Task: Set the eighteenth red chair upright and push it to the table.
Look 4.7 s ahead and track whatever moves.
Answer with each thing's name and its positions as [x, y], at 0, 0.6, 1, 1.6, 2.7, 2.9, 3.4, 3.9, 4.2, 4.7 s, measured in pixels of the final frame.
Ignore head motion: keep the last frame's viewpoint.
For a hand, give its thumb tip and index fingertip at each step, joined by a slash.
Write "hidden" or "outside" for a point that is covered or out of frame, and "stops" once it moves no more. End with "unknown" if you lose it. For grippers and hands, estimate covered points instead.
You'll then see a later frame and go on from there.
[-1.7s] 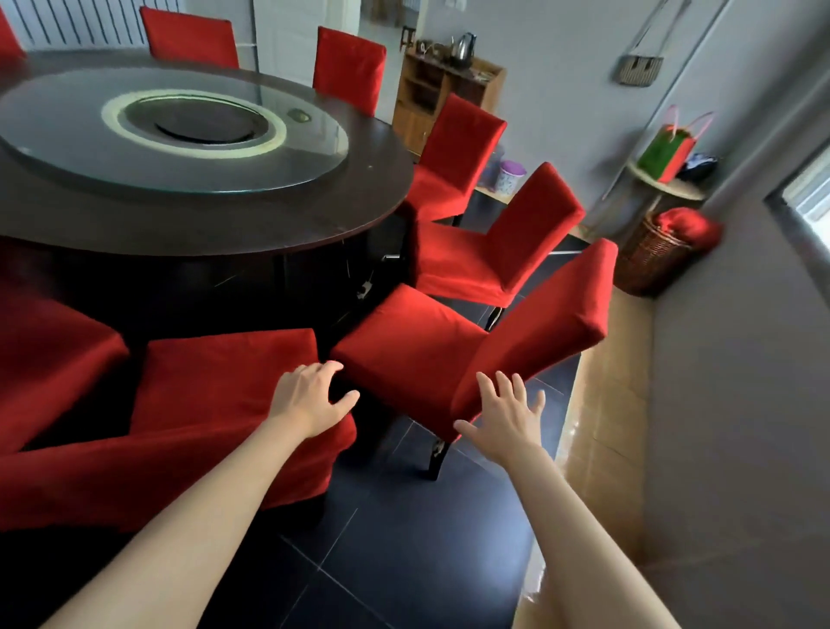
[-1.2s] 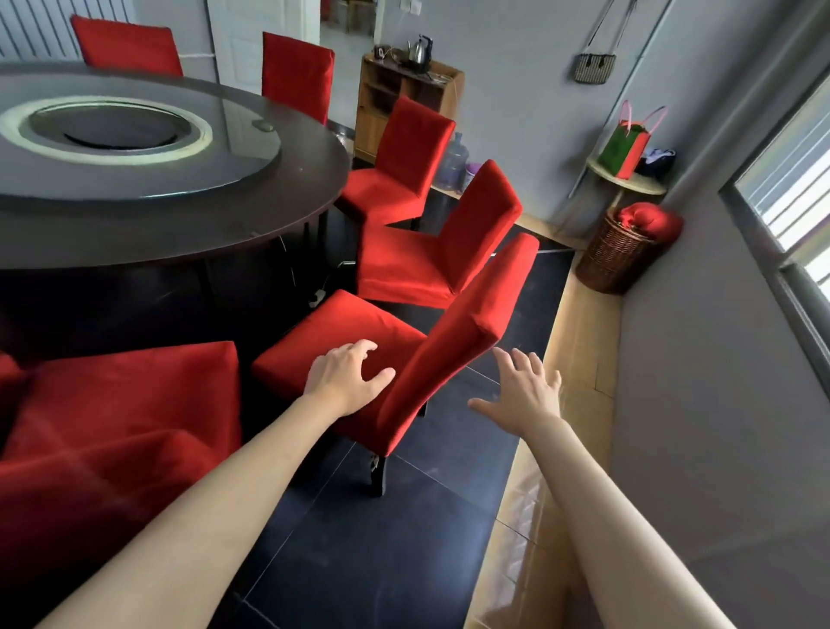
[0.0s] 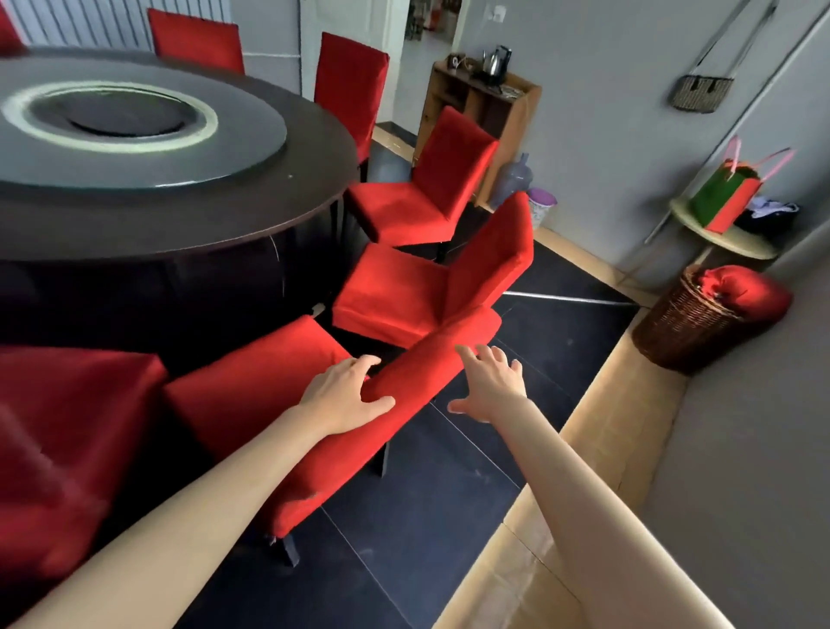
red covered dining chair: [340, 415] [337, 414] [335, 402] [346, 409] [335, 395] [334, 395] [331, 393] stops
left hand: [394, 395]/[379, 355] [403, 393]/[382, 373] [404, 392]/[352, 384] [406, 409]/[353, 403] [373, 381]/[321, 375] [376, 376]/[324, 371] [365, 378]/[316, 374] [375, 367]/[324, 364] stops
right hand: [447, 405]/[459, 341] [448, 388]/[432, 334] [444, 387]/[439, 340] [452, 402]/[461, 358] [427, 384]/[424, 343] [428, 378]/[424, 337] [420, 382]/[416, 335] [426, 371]/[418, 328] stops

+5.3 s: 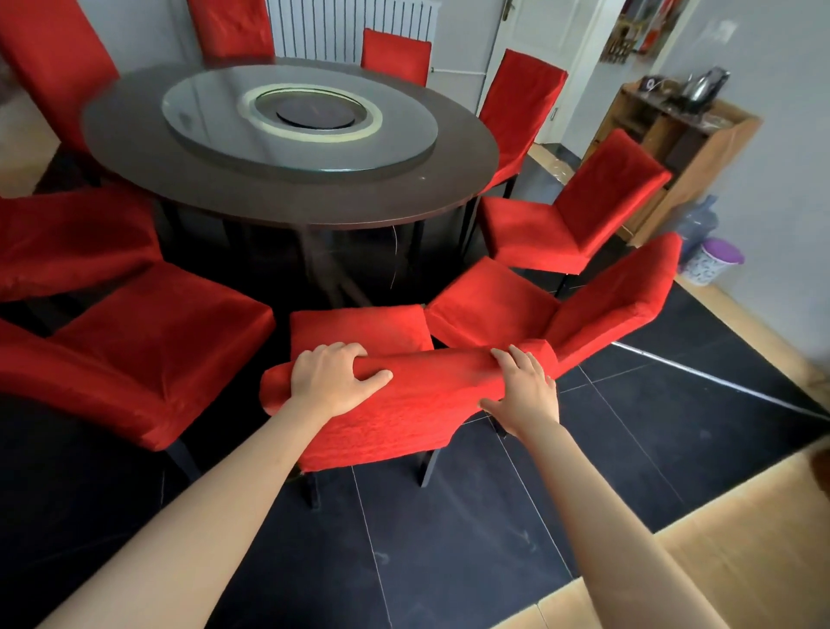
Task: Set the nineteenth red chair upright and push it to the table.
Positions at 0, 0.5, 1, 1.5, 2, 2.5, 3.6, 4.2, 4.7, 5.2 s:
red covered dining chair: [558, 311] [558, 311] [558, 311] [558, 311] [559, 309] [551, 316] [531, 318] [532, 321] [532, 323] [527, 317]
left hand: [389, 367]/[362, 349] [461, 372]/[450, 346] [610, 362]/[597, 339] [652, 330]/[633, 306] [676, 284]/[654, 264] [670, 275]/[642, 261] [645, 274]/[612, 285] [659, 276]/[621, 293] [659, 276]/[620, 293] [659, 268]/[619, 285]
right hand: [481, 399]/[497, 346] [560, 424]/[588, 392] [686, 412]/[716, 380] [706, 365]/[728, 331] [715, 311]/[726, 283] [700, 281]/[691, 252] [670, 266]/[637, 249] [676, 273]/[646, 260] [670, 283]/[651, 260] [662, 276]/[643, 254]

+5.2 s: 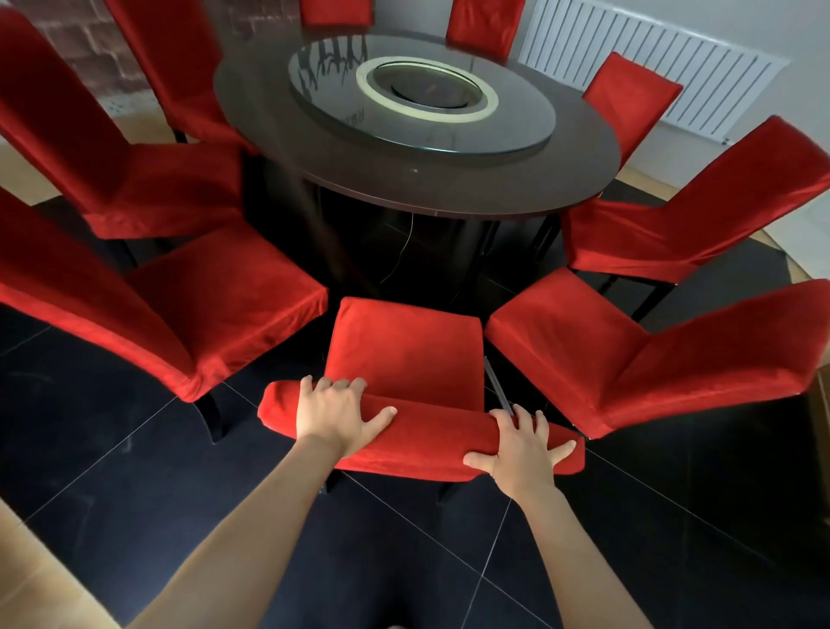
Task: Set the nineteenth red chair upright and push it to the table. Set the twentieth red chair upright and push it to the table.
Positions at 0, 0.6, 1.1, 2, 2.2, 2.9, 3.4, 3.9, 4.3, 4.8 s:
red covered dining chair: [633, 361] [633, 361] [633, 361] [633, 361] [631, 348] [629, 352] [625, 346] [635, 345] [649, 347] [657, 345]
left hand: [392, 402]/[360, 386] [416, 395]/[379, 387] [424, 411]/[421, 395] [767, 458]/[740, 420] [793, 433]/[768, 400] [824, 358]/[777, 325] [816, 357]/[752, 342] [817, 360]/[753, 343] [819, 365]/[756, 345] [812, 363]/[745, 345]
right hand: [461, 451]/[490, 405] [485, 434]/[512, 388] [514, 454]/[552, 415] outside outside outside [821, 347]/[792, 307] [813, 343]/[785, 313] [819, 352]/[796, 320] [809, 350]/[790, 315]

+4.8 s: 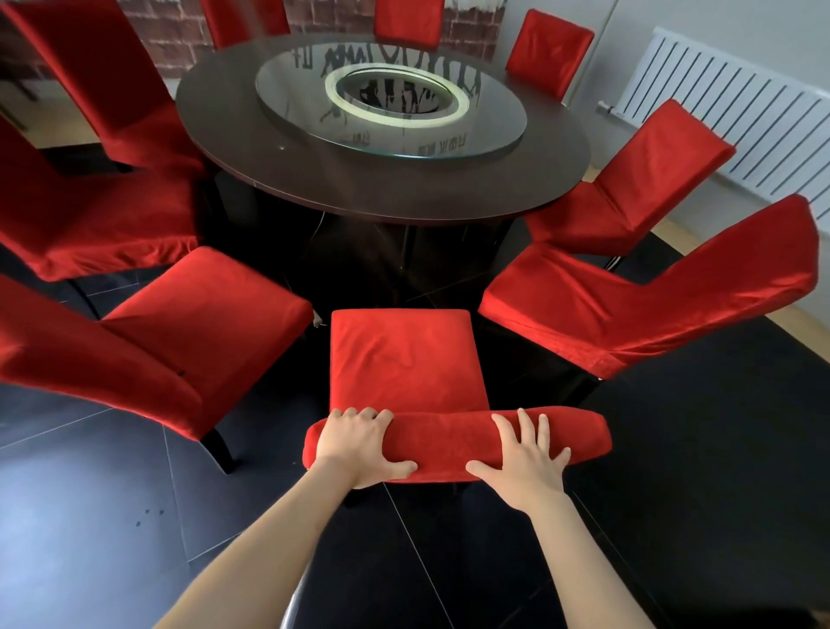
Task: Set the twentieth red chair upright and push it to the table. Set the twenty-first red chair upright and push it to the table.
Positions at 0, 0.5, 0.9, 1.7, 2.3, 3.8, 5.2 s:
red covered dining chair: [428, 405] [423, 402] [420, 399] [424, 402] [425, 404] [477, 396] [477, 396]
left hand: [417, 462]/[390, 410] [423, 461]/[386, 413] [427, 452]/[384, 408] [442, 456]/[407, 410] [458, 436]/[425, 396] [795, 287]/[753, 266] [795, 251]/[748, 254]
right hand: [467, 457]/[497, 409] [465, 459]/[488, 409] [465, 456]/[486, 406] [516, 451]/[523, 402] [551, 447]/[574, 387] [827, 309]/outside [799, 247]/[778, 210]

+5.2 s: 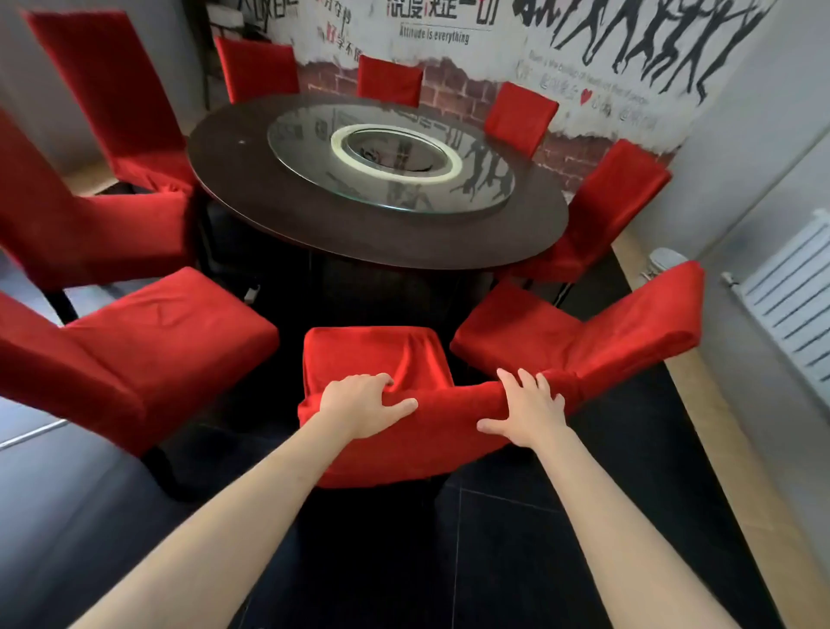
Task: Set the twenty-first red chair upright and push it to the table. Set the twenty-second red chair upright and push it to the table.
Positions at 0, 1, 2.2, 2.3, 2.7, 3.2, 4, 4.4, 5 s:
red chair with wrinkled cover: [409, 409] [404, 415] [402, 419] [402, 418] [400, 419] [398, 420] [387, 418] [378, 430] [378, 430]
left hand: [413, 398]/[387, 377] [427, 410]/[390, 407] [406, 416]/[368, 427] [406, 415]/[368, 426] [406, 415]/[368, 422] [402, 413]/[369, 409] [494, 407]/[470, 378] [626, 400]/[597, 373] [697, 399]/[664, 379]
right hand: [475, 419]/[502, 364] [480, 430]/[497, 401] [465, 445]/[491, 407] [465, 444]/[491, 406] [464, 444]/[490, 401] [465, 443]/[494, 386] [573, 455]/[613, 403] [687, 446]/[720, 399] [748, 419]/[763, 380]

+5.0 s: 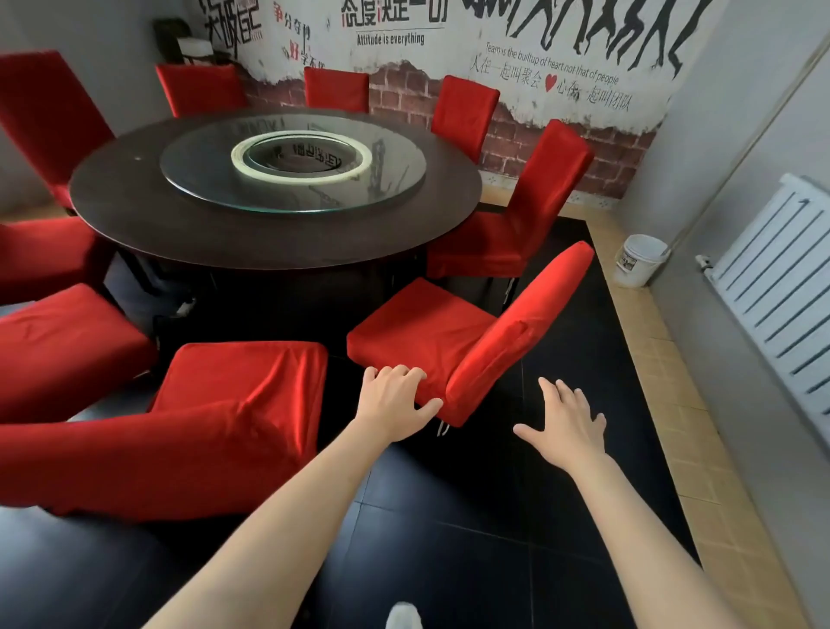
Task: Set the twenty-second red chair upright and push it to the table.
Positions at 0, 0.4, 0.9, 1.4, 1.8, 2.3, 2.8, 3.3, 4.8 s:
left hand: [438, 398]/[421, 376] [513, 331]/[492, 319] [558, 304]/[532, 298] [553, 290]/[526, 287] [544, 288]/[518, 289] [540, 288]/[517, 299] [549, 283]/[521, 305] [547, 285]/[524, 306] [556, 274]/[532, 296]
right hand: [516, 421]/[547, 373] [565, 358]/[586, 314] [594, 315]/[597, 279] [584, 288]/[574, 255] [574, 283]/[555, 253] [569, 283]/[540, 263] [578, 288]/[553, 273] [575, 288]/[555, 273] [575, 278]/[555, 261]

